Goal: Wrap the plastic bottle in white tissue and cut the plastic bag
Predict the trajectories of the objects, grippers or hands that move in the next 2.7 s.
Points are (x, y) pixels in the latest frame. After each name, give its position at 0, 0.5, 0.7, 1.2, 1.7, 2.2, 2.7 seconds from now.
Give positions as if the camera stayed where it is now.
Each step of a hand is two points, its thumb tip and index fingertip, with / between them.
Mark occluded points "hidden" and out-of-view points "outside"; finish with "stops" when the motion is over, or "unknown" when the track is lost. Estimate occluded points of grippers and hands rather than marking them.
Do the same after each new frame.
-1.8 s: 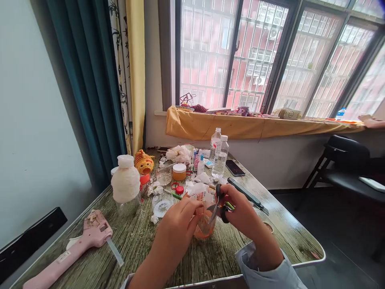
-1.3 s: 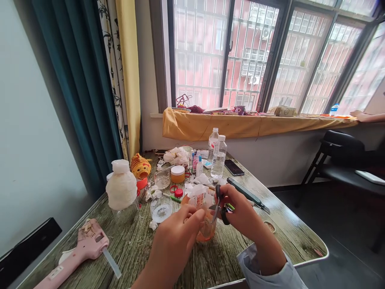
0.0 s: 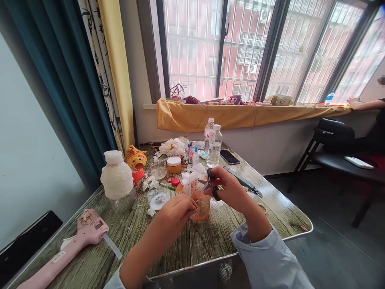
black-handled scissors: (210, 184) (211, 180) (208, 182) (203, 178) (201, 175) (200, 176) (197, 181)
left hand: (191, 207)/(194, 216) (197, 207)/(203, 206) (196, 202)/(197, 202) (196, 196)/(196, 197) (200, 207)/(202, 206) (192, 208)/(196, 205) (184, 198)/(188, 195)
right hand: (206, 190)/(210, 179) (206, 189)/(211, 178) (205, 189)/(208, 178) (201, 186)/(203, 176) (198, 184)/(203, 175) (198, 185)/(203, 176) (201, 188)/(199, 179)

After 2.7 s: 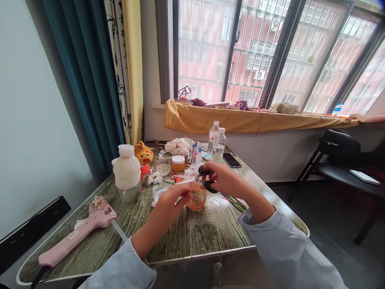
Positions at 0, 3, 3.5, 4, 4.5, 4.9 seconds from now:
black-handled scissors: (200, 178) hidden hidden (197, 190) (227, 186) (207, 178)
left hand: (187, 193)/(191, 191) (193, 189)/(199, 185) (193, 190)/(198, 187) (192, 187)/(196, 184) (193, 193)/(194, 193) (192, 191)/(199, 192)

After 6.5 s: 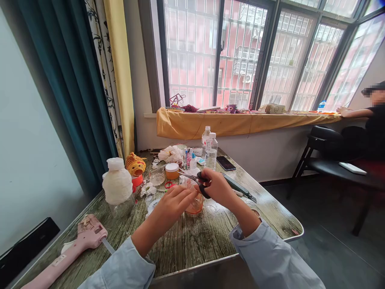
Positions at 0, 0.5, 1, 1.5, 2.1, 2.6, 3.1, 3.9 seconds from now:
black-handled scissors: (198, 180) (199, 182) (215, 209) (213, 209) (215, 205) (217, 205) (197, 200) (228, 208)
cut clear plastic bottle with orange wrapper: (194, 201) (192, 202) (193, 204) (192, 204) (192, 205) (192, 203) (192, 212) (192, 203)
left hand: (192, 202)/(197, 195) (191, 195)/(191, 197) (187, 191)/(189, 193) (185, 191)/(188, 194) (184, 190)/(186, 193) (187, 194)/(191, 188) (192, 201)/(201, 201) (193, 199)/(196, 197)
right hand: (197, 186)/(203, 183) (195, 188)/(201, 183) (230, 217)/(228, 211) (228, 214)/(227, 215) (229, 209)/(226, 211) (225, 214)/(226, 208) (204, 207)/(199, 198) (212, 208)/(213, 213)

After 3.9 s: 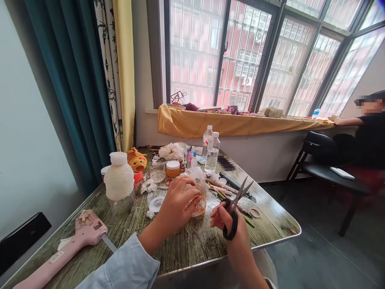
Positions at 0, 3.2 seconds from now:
black-handled scissors: (234, 206) (202, 254)
cut clear plastic bottle with orange wrapper: (197, 200) (189, 221)
left hand: (198, 196)/(201, 195) (179, 241)/(193, 230)
right hand: (219, 206)/(217, 210) (202, 260)/(188, 263)

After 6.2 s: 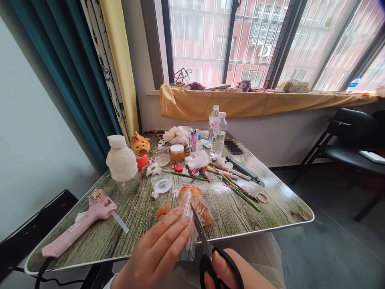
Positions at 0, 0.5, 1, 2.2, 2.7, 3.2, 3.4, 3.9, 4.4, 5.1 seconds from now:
black-handled scissors: hidden (206, 242) (209, 239) (207, 239) (207, 236) (208, 232) (224, 225) (201, 174) (203, 172) (206, 168)
cut clear plastic bottle with orange wrapper: (192, 217) (192, 217) (193, 220) (193, 216) (192, 215) (186, 206) (183, 202) (188, 202) (190, 202) (197, 202)
left hand: (173, 250)/(191, 232) (172, 250)/(190, 234) (169, 247)/(188, 234) (174, 249)/(189, 238) (173, 242)/(187, 232) (169, 219)/(184, 209) (168, 199)/(181, 192) (188, 173)/(195, 176) (184, 164)/(189, 164) (200, 201)/(190, 175)

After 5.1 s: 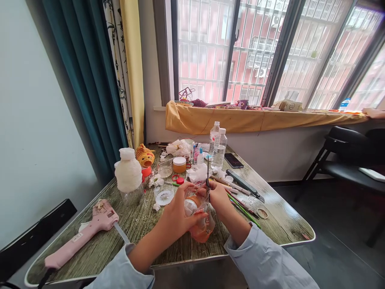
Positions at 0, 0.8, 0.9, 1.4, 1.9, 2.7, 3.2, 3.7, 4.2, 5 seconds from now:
black-handled scissors: (208, 181) (210, 187) (211, 184) (210, 182) (214, 184) (211, 199) (255, 215) stops
cut clear plastic bottle with orange wrapper: (199, 215) (193, 210) (195, 211) (200, 213) (189, 211) (183, 221) (185, 220) (183, 223) (187, 224) (195, 221)
left hand: (202, 214)/(192, 188) (195, 198)/(181, 180) (198, 202)/(184, 182) (203, 211)/(192, 187) (190, 196)/(182, 177) (178, 206)/(187, 180) (183, 205)/(190, 182) (183, 205)/(192, 184) (189, 211)/(191, 181) (200, 236)/(190, 180)
right hand: (197, 189)/(200, 192) (200, 189)/(203, 189) (200, 187)/(203, 187) (201, 188)/(203, 188) (200, 188)/(201, 173) (218, 200)/(212, 200) (208, 200)/(200, 195) (205, 209)/(199, 208) (200, 212)/(201, 217) (205, 199)/(207, 202)

